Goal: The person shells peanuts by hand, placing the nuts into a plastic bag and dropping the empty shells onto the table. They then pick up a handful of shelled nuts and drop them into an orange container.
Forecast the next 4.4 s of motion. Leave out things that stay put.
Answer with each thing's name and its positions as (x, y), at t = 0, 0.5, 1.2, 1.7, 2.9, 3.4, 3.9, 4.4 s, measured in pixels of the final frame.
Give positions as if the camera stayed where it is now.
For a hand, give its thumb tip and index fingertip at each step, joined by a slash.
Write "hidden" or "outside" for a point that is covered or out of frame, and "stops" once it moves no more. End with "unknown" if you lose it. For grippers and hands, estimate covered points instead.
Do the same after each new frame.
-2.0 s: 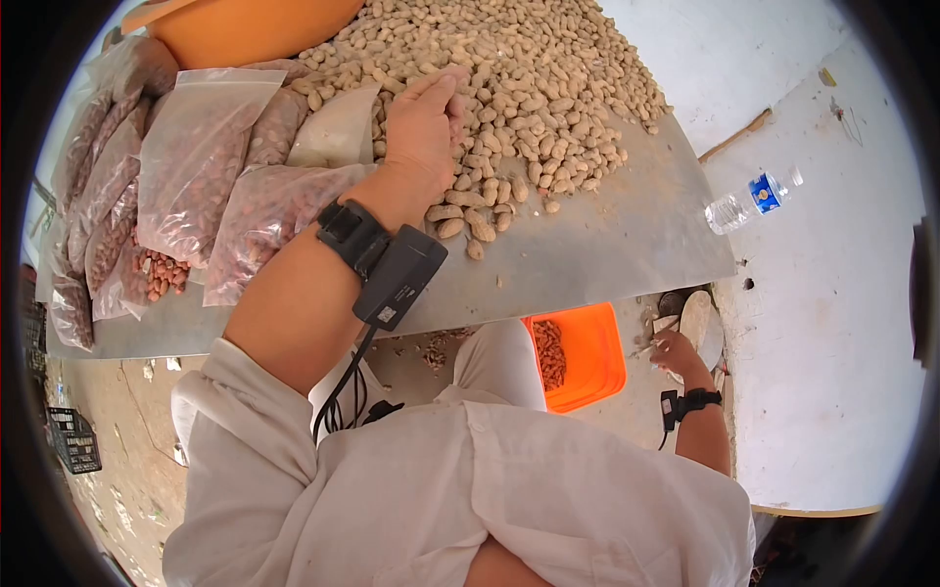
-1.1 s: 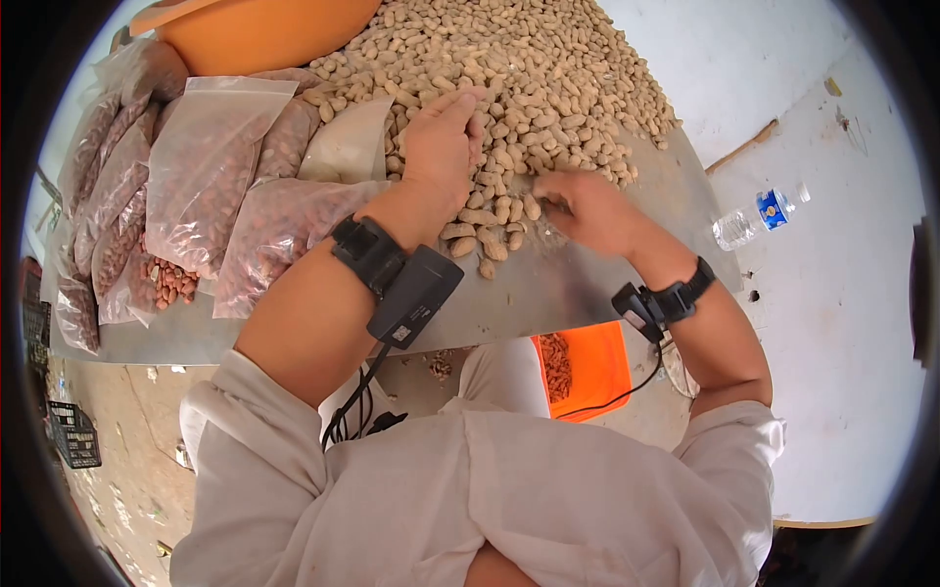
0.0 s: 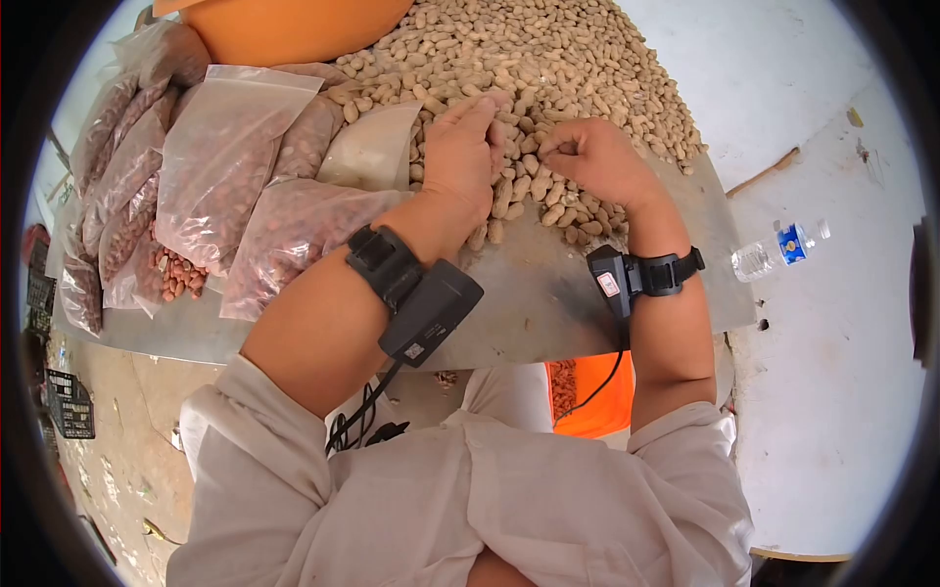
peanut pod: hidden hidden hidden hidden hidden hidden (513, 195) (556, 122)
left hand: (491, 101)/(507, 100) (498, 105)/(512, 104) (546, 127)/(543, 119) (535, 129)/(540, 138) (499, 113)/(519, 123) (477, 98)/(497, 105) (488, 98)/(505, 108) (550, 138)/(550, 131)
right hand: (556, 161)/(552, 152) (553, 181)/(548, 163) (550, 135)/(537, 131) (544, 138)/(534, 152) (572, 125)/(555, 114) (557, 145)/(551, 151) (529, 195)/(529, 179) (569, 135)/(563, 124)

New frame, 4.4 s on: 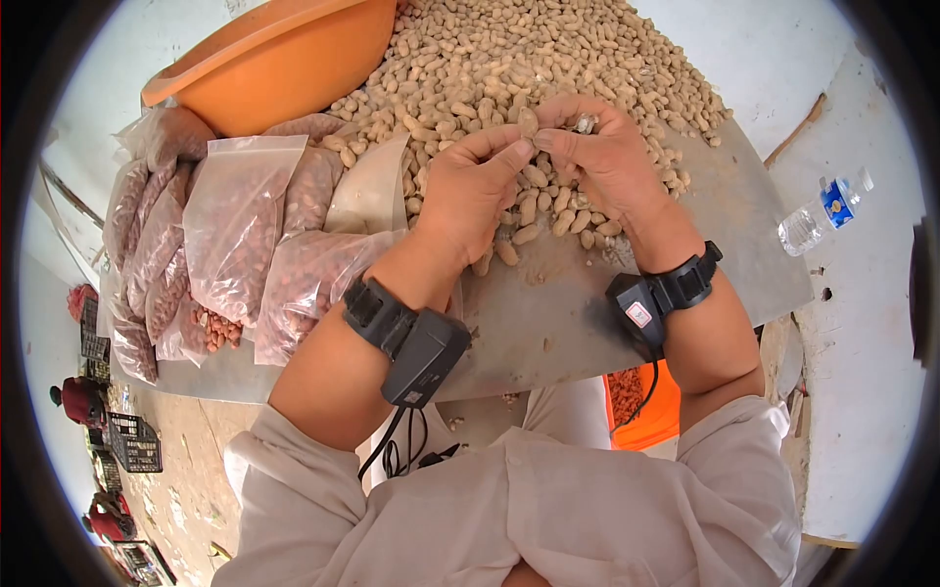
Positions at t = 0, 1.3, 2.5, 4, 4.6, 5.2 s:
handful of empty peanut shells: (585, 125) (568, 140) hidden (568, 147) (564, 142) (570, 148)
left hand: (525, 144)/(528, 135) (502, 122)/(505, 140) (459, 113)/(473, 113) (525, 159)/(534, 155) (525, 137)/(532, 157) (500, 137)/(514, 145)
right hand: (544, 136)/(538, 125) (533, 138)/(528, 127) (560, 124)/(558, 130) (522, 159)/(504, 142) (530, 164)/(518, 131) (532, 158)/(519, 120)

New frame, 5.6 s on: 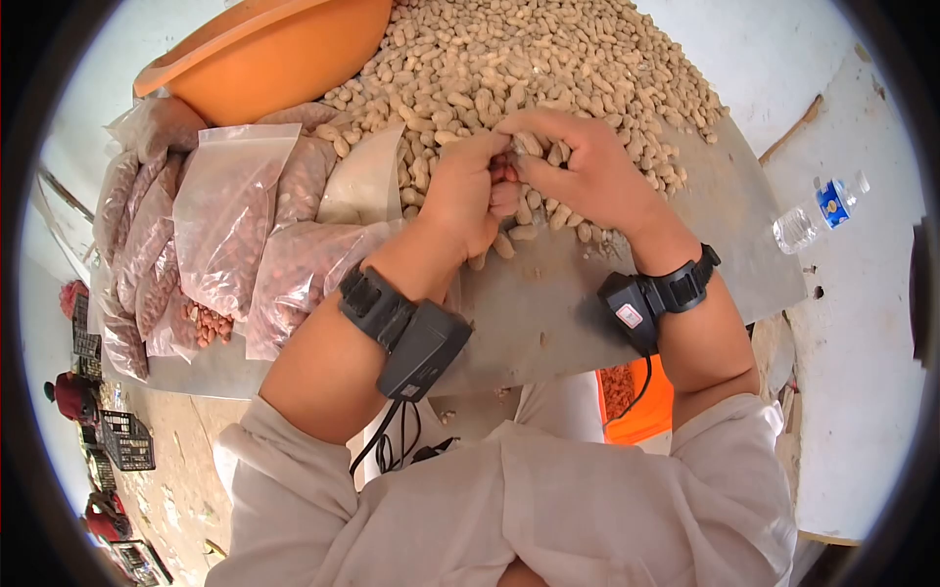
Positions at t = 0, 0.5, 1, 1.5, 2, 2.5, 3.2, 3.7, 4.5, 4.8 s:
peanut pod: hidden hidden hidden hidden hidden (531, 121) (536, 140) stops
handful of empty peanut shells: (555, 153) (735, 294) (671, 388) hidden hidden hidden hidden hidden hidden hidden
left hand: (503, 136)/(501, 155) (485, 117)/(512, 119) (447, 112)/(485, 116) (451, 104)/(485, 114) (480, 112)/(496, 114) (511, 124)/(523, 113) (548, 151)/(550, 165) (544, 156)/(548, 159) (547, 150)/(549, 149) (538, 153)/(543, 143)
right hand: (534, 160)/(510, 131) (716, 325)/(706, 304) (708, 389)/(712, 372) (608, 194)/(594, 168) (544, 157)/(533, 148) (547, 111)/(527, 100) (534, 122)/(520, 152) (530, 119)/(523, 157) (553, 109)/(507, 123) (555, 108)/(517, 123)

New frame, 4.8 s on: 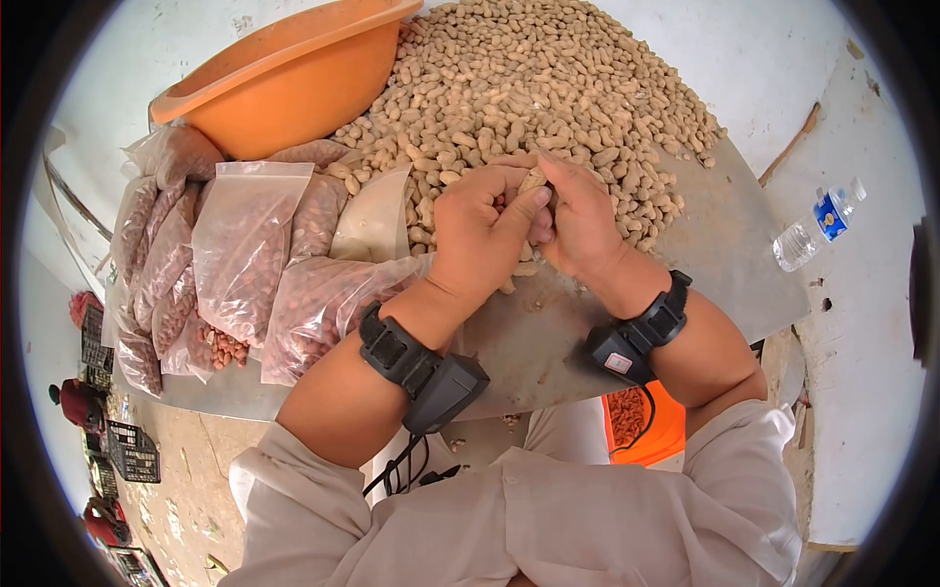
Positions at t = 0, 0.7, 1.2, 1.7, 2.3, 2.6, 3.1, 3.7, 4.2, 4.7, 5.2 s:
peanut pod: (533, 182) (533, 185) (526, 171) (520, 156) (503, 147) (511, 149) (517, 159) (510, 161) (509, 154) (519, 175) (520, 167)
left hand: (533, 194)/(537, 184) (538, 201)/(531, 196) (529, 183)/(524, 184) (521, 170)/(524, 173) (499, 154)/(520, 150) (499, 155)/(521, 145) (487, 159)/(509, 171) (511, 168)/(520, 155) (512, 167)/(518, 163) (528, 183)/(526, 185) (505, 167)/(522, 185)
right hand: (547, 151)/(512, 167) (539, 158)/(529, 188) (536, 168)/(508, 164) (536, 157)/(515, 156) (550, 146)/(532, 149) (525, 164)/(508, 162) (530, 172)/(528, 157) (525, 166)/(507, 154) (527, 168)/(519, 155) (525, 163)/(497, 160) (540, 152)/(508, 154)

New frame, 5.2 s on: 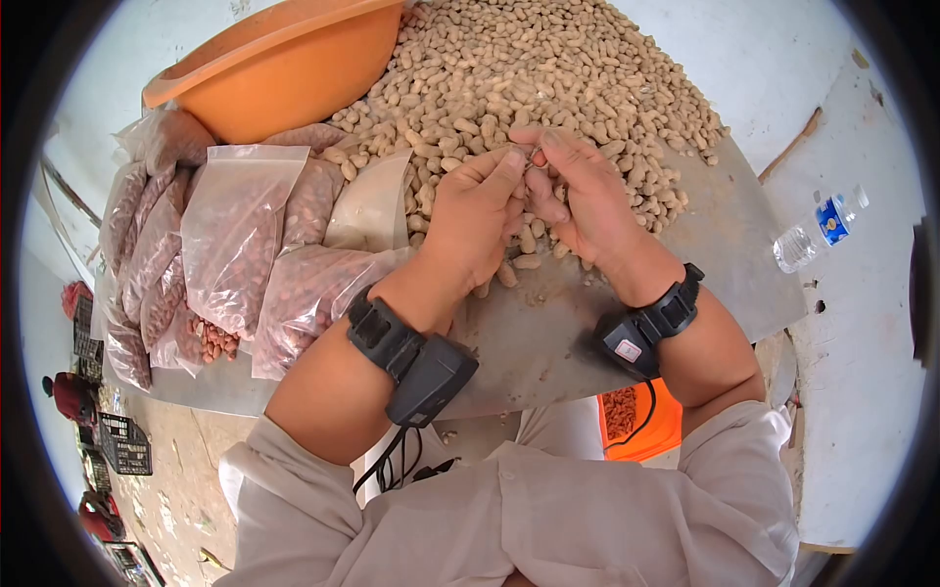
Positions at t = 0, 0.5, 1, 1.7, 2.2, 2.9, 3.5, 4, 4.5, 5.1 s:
handful of red peanut kernels: hidden (505, 194) hidden hidden hidden hidden (483, 163) (482, 161) (481, 163) (489, 171)
left hand: (514, 156)/(531, 175) (506, 159)/(520, 172) (485, 142)/(501, 154) (446, 120)/(471, 124) (466, 119)/(484, 124) (521, 150)/(522, 139) (525, 154)/(526, 152) (520, 153)/(522, 159) (514, 152)/(515, 161) (510, 143)/(520, 160)
right hand: (552, 141)/(517, 142) (541, 140)/(528, 153) (560, 139)/(554, 143) (535, 243)/(532, 227) (530, 231)/(529, 221) (542, 153)/(523, 149) (530, 163)/(518, 155) (523, 171)/(517, 171) (524, 176)/(518, 173) (517, 166)/(505, 140)

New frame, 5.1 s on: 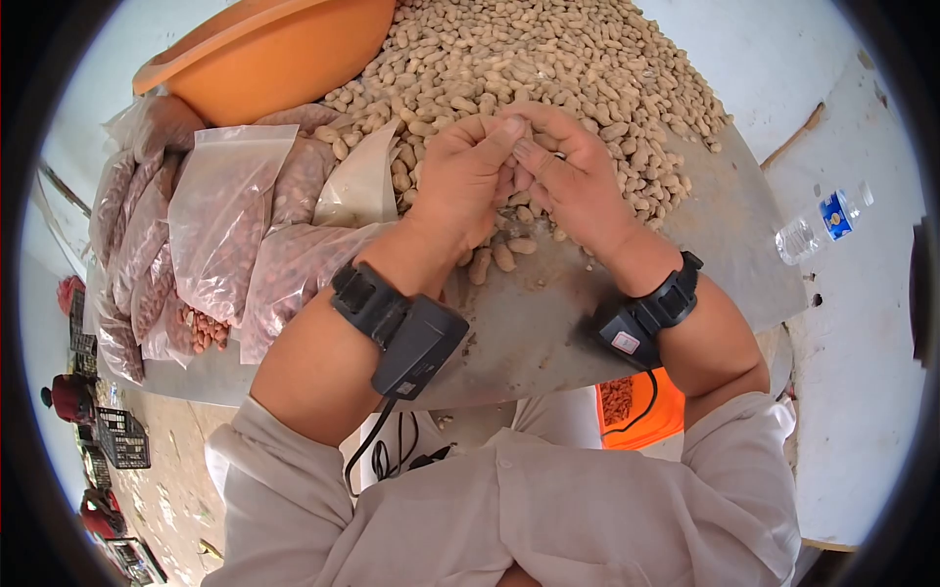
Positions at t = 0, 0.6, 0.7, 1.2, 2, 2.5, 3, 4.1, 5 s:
peanut pod: hidden hidden hidden hidden hidden (540, 150) (543, 139) (518, 140) (508, 133)
handful of red peanut kernels: (487, 149) (495, 158) (495, 158) (498, 163) hidden hidden (506, 151) (490, 161) (500, 166)
left hand: (511, 119)/(521, 138) (496, 124)/(517, 129) (494, 123)/(508, 135) (502, 130)/(514, 135) (473, 112)/(481, 115) (509, 126)/(516, 117) (539, 152)/(534, 138) (495, 128)/(507, 139) (501, 131)/(506, 147)
right hand: (518, 143)/(506, 116) (536, 131)/(524, 126) (520, 145)/(520, 137) (534, 141)/(529, 131) (565, 134)/(572, 136) (560, 158)/(562, 156) (553, 139)/(545, 135) (533, 146)/(517, 126) (515, 138)/(512, 117)

